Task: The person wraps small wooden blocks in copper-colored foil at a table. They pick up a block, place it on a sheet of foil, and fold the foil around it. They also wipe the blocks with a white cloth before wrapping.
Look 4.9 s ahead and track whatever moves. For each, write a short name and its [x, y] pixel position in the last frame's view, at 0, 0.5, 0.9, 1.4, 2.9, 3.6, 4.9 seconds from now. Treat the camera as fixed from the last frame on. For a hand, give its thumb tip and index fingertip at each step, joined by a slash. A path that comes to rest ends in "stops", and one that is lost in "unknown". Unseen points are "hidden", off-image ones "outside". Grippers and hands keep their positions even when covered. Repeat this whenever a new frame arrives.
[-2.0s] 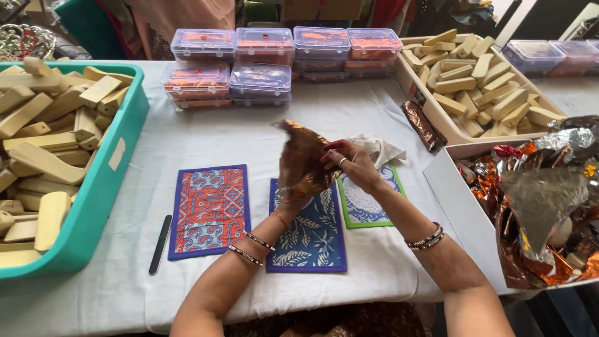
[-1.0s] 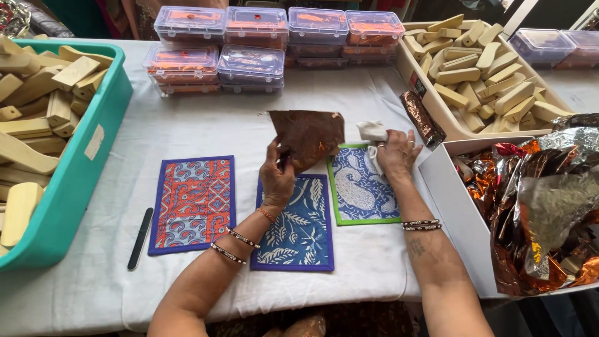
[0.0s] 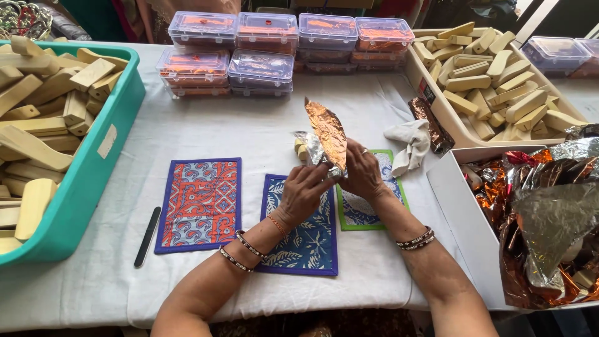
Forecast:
copper and silver foil sheet: [325, 139] [322, 143] [306, 123] [314, 137] [308, 141] [307, 134] [294, 135]
small stack of wooden blocks: [301, 150] [313, 150] [321, 150] [326, 157] [334, 144] [341, 140] [330, 142]
left hand: [320, 177]/[334, 173] [306, 175]/[315, 170] [283, 162]/[292, 149] [293, 171]/[300, 153] [280, 162]/[278, 132] [281, 165]/[283, 167] [316, 187]/[316, 169]
right hand: [332, 167]/[340, 141] [345, 155]/[353, 133] [336, 163]/[338, 136] [331, 168]/[335, 139] [338, 158]/[351, 136] [345, 152]/[359, 133] [336, 156]/[346, 133]

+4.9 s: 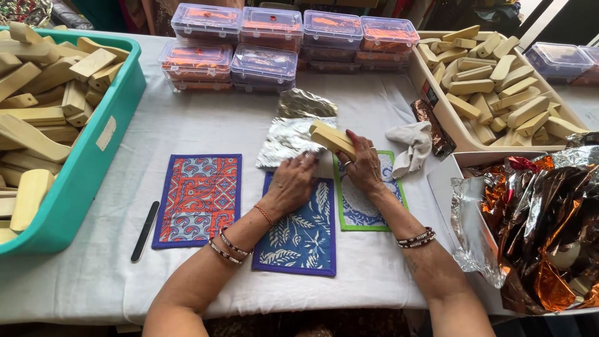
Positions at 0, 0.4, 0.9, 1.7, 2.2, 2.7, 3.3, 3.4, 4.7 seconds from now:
small stack of wooden blocks: [332, 139] [335, 136] [318, 160] stops
crinkled silver-faced foil sheet: [474, 229] [474, 229] [474, 229] [438, 193] [546, 218] [568, 161] [580, 156] stops
left hand: [316, 183]/[317, 165] [333, 207]/[335, 186] [316, 175]/[315, 153] [308, 173]/[305, 146] stops
right hand: [337, 152]/[348, 130] [340, 149]/[351, 128] [324, 172]/[320, 148] [426, 221]/[418, 202] [569, 263]/[554, 237] [584, 192]/[590, 173] [470, 182]/[466, 181] [469, 178]/[467, 182] [447, 173]/[456, 164]

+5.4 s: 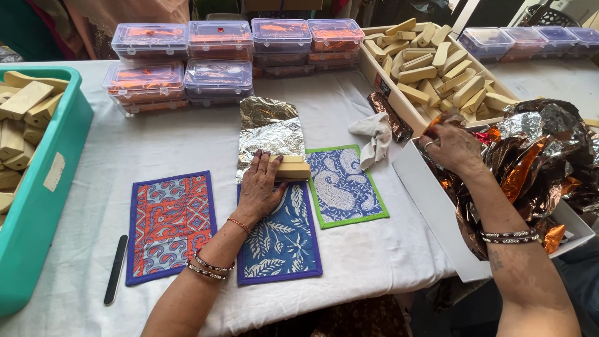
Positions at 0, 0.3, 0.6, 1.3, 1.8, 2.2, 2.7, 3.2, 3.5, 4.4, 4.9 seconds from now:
left hand: [287, 184]/[280, 156] [288, 183]/[280, 156] [288, 183]/[280, 155] [288, 183]/[281, 155] [290, 182]/[282, 154] [291, 182]/[282, 155] [290, 181]/[281, 154] [290, 180]/[281, 153] [291, 181]/[281, 154] [291, 180]/[280, 156] [264, 156]/[255, 144]
right hand: [424, 143]/[429, 139] [423, 148]/[425, 156] [417, 139]/[426, 155] [429, 130]/[430, 142] [422, 134]/[435, 149] [428, 126]/[436, 130] [416, 142]/[422, 152] [427, 129]/[433, 131] [467, 96]/[457, 104] [292, 161]/[288, 150] [308, 154]/[309, 152]

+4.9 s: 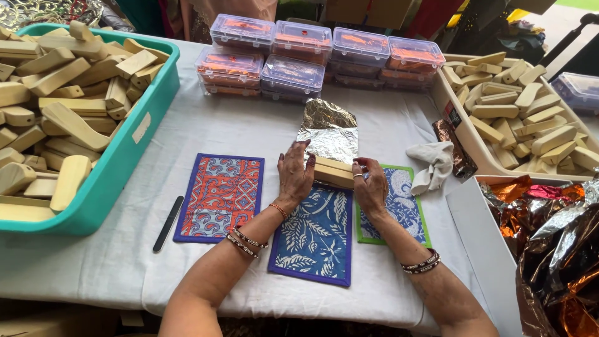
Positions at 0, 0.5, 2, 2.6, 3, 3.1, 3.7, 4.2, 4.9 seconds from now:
small stack of wooden blocks: [332, 172] [330, 167] [326, 164] [322, 163] [324, 161] [324, 161] [326, 161] stops
left hand: [314, 156]/[307, 142] [324, 169]/[317, 150] [321, 181]/[321, 173] [305, 172]/[299, 141] [314, 178]/[315, 171] [316, 179]/[314, 173] [316, 174]/[315, 167] [318, 173]/[319, 171] [320, 171]/[320, 162]
right hand: [357, 164]/[357, 161] [349, 165]/[347, 164] [338, 183]/[334, 161] [341, 180]/[334, 161] [341, 179]/[335, 160] [340, 180]/[335, 160] [341, 179]/[335, 160] [341, 179]/[335, 160] [331, 186]/[336, 161]

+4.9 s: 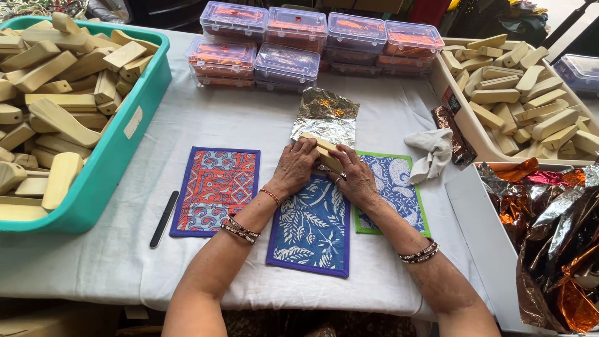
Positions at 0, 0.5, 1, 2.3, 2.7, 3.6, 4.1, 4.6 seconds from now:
copper and silver foil sheet: [326, 122] [326, 122] [326, 122] [323, 131] [322, 131] [337, 134] [338, 133] [339, 137]
small stack of wooden blocks: [325, 153] [325, 153] [321, 151] [328, 155] [330, 157] [347, 165] [340, 168] [339, 168]
left hand: [316, 162]/[316, 153] [321, 168]/[317, 149] [309, 160]/[316, 143] [312, 166]/[320, 145] [311, 167]/[319, 145] [327, 177]/[342, 161] [325, 181]/[331, 161] [324, 180]/[333, 160]
right hand: [328, 177]/[332, 152] [334, 170]/[332, 150] [339, 166]/[332, 153] [359, 154]/[358, 151] [350, 164]/[351, 155] [372, 152]/[375, 146] [338, 176]/[340, 157] [346, 171]/[345, 156]

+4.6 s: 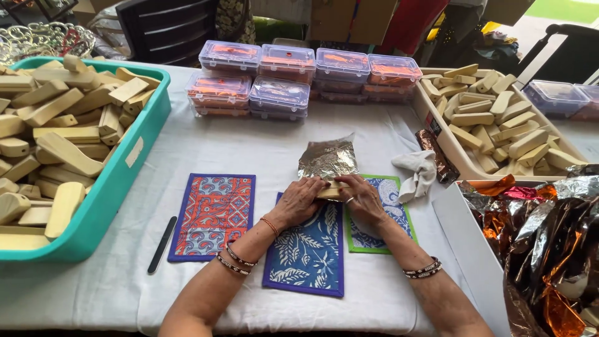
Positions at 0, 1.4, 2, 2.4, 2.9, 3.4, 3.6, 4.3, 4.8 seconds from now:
left hand: [317, 203]/[325, 183] [316, 202]/[323, 196] [324, 195]/[319, 176] [331, 221]/[331, 181] [321, 202]/[327, 194] [317, 192]/[321, 185] [315, 188]/[318, 181] [321, 192]/[331, 180] [314, 194]/[328, 177]
right hand: [337, 192]/[336, 178] [338, 198]/[336, 179] [339, 190]/[337, 180] [340, 189]/[337, 180] [340, 188]/[337, 179] [332, 206]/[335, 181] [337, 196]/[337, 180] [344, 178]/[341, 177] [365, 172]/[365, 171]

